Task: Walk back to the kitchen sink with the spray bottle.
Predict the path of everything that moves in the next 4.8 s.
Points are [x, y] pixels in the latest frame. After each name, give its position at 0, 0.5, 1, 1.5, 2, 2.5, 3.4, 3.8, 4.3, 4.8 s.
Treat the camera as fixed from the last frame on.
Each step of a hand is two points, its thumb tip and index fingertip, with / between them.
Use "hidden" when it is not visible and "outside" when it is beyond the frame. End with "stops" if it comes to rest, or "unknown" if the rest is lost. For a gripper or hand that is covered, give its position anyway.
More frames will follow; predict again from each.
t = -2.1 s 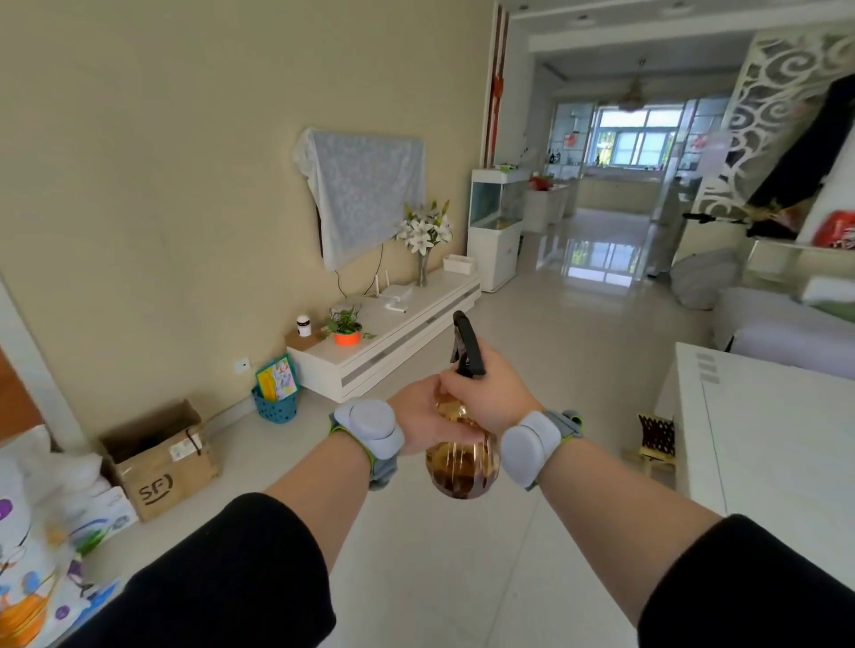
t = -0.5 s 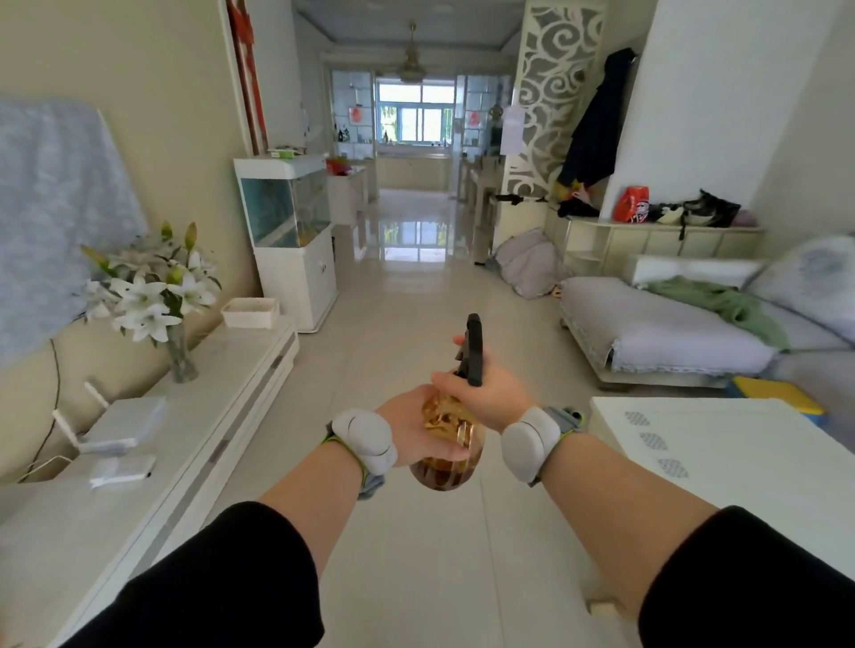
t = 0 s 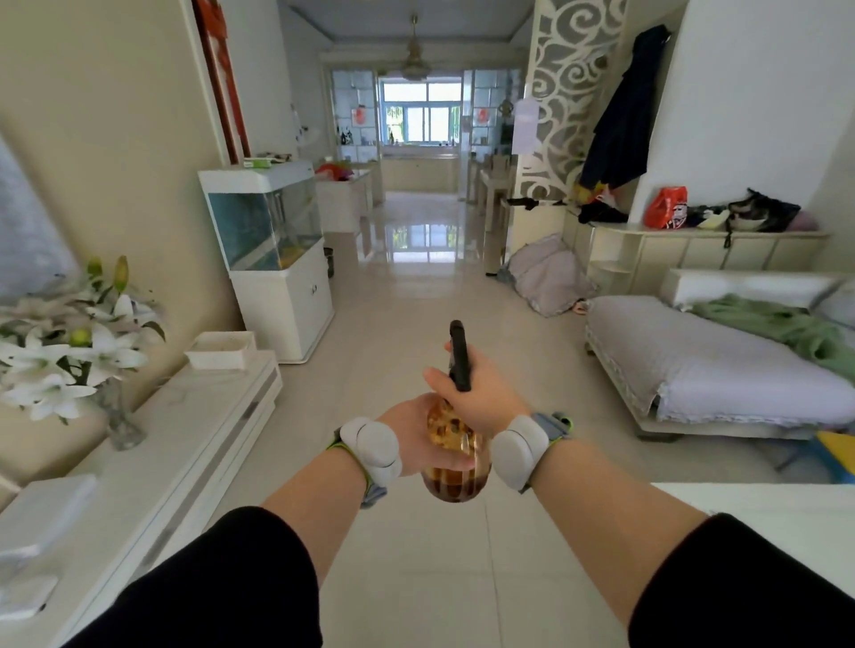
amber spray bottle with black nozzle: [456, 438] [419, 301] [461, 249] [449, 220] [462, 200] [453, 188] [460, 175] [451, 172] [453, 167] [439, 165]
left hand: [476, 458]/[460, 400] [428, 307]/[427, 289] [466, 241]/[465, 245] [445, 212]/[447, 214] [458, 193]/[460, 194] [451, 180]/[452, 180] [455, 170]/[457, 169] [447, 168]/[449, 167] [449, 163]/[450, 163] [436, 160]/[436, 160]
right hand: [424, 367]/[442, 354] [405, 265]/[418, 263] [452, 219]/[457, 224] [442, 199]/[445, 205] [456, 183]/[458, 188] [447, 176]/[449, 180] [455, 164]/[455, 165] [447, 163]/[448, 164] [448, 159]/[449, 160] [436, 158]/[436, 158]

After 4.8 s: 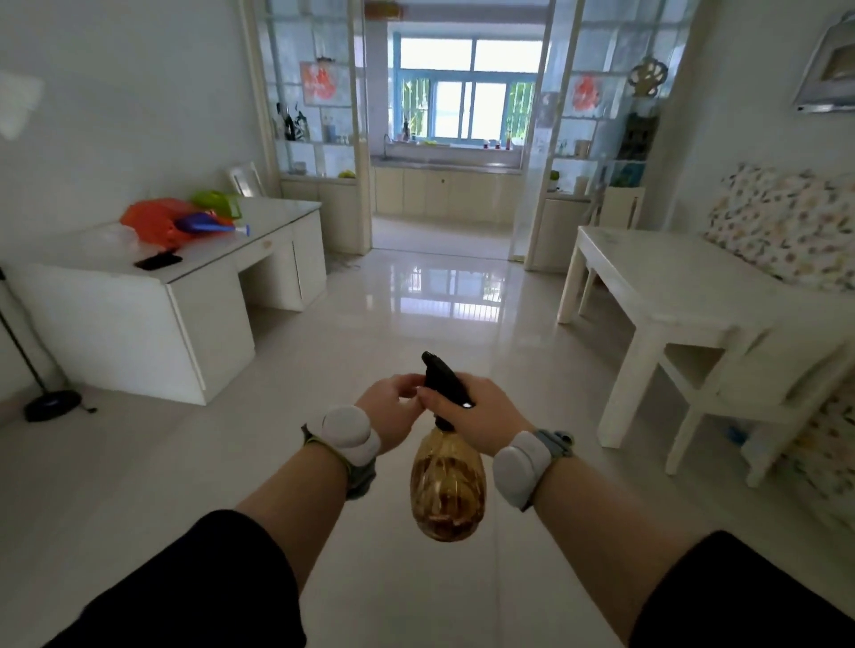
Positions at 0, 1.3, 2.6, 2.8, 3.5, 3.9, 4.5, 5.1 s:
amber spray bottle with black nozzle: [448, 468] [427, 216] [440, 172] [440, 171] [414, 159] [414, 158] [401, 153] [395, 147]
left hand: [423, 391]/[432, 379] [422, 203]/[424, 201] [436, 165]/[439, 163] [436, 163]/[438, 162] [411, 155]/[412, 153] [412, 153]/[413, 152] [399, 148]/[400, 147] [390, 141]/[392, 142]
right hand: [418, 392]/[421, 387] [419, 195]/[421, 195] [435, 160]/[436, 160] [434, 160]/[435, 160] [410, 151]/[411, 151] [411, 150]/[411, 151] [398, 146]/[399, 147] [391, 140]/[392, 141]

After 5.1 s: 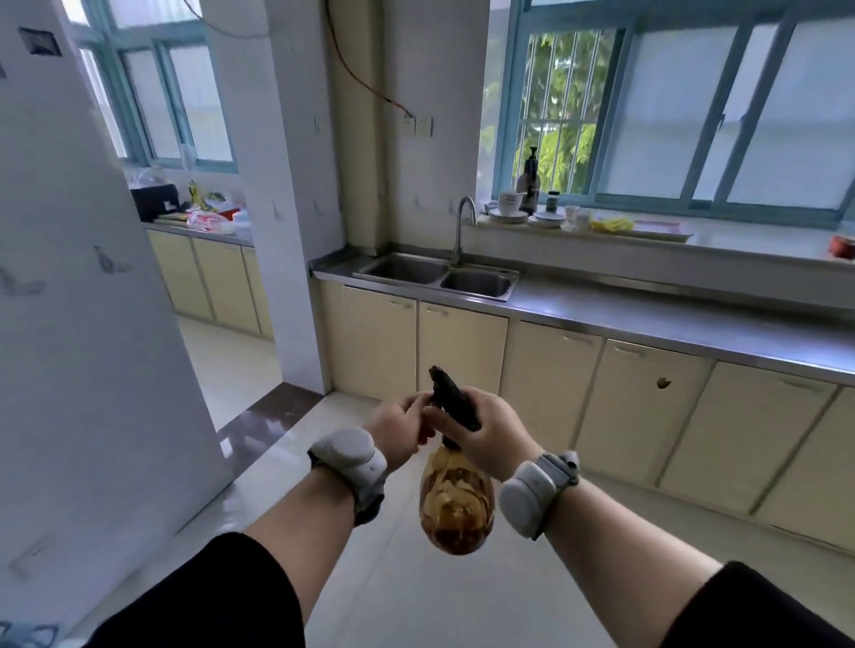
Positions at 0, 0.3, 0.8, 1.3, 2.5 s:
amber spray bottle with black nozzle: [456, 481] [409, 348] [348, 280] [360, 243] [343, 235]
left hand: [423, 394]/[438, 399] [379, 298]/[390, 312] [345, 249]/[352, 259] [352, 222]/[356, 229] [347, 229]/[346, 227]
right hand: [423, 413]/[434, 407] [375, 310]/[389, 312] [338, 261]/[342, 260] [349, 230]/[356, 232] [345, 231]/[345, 233]

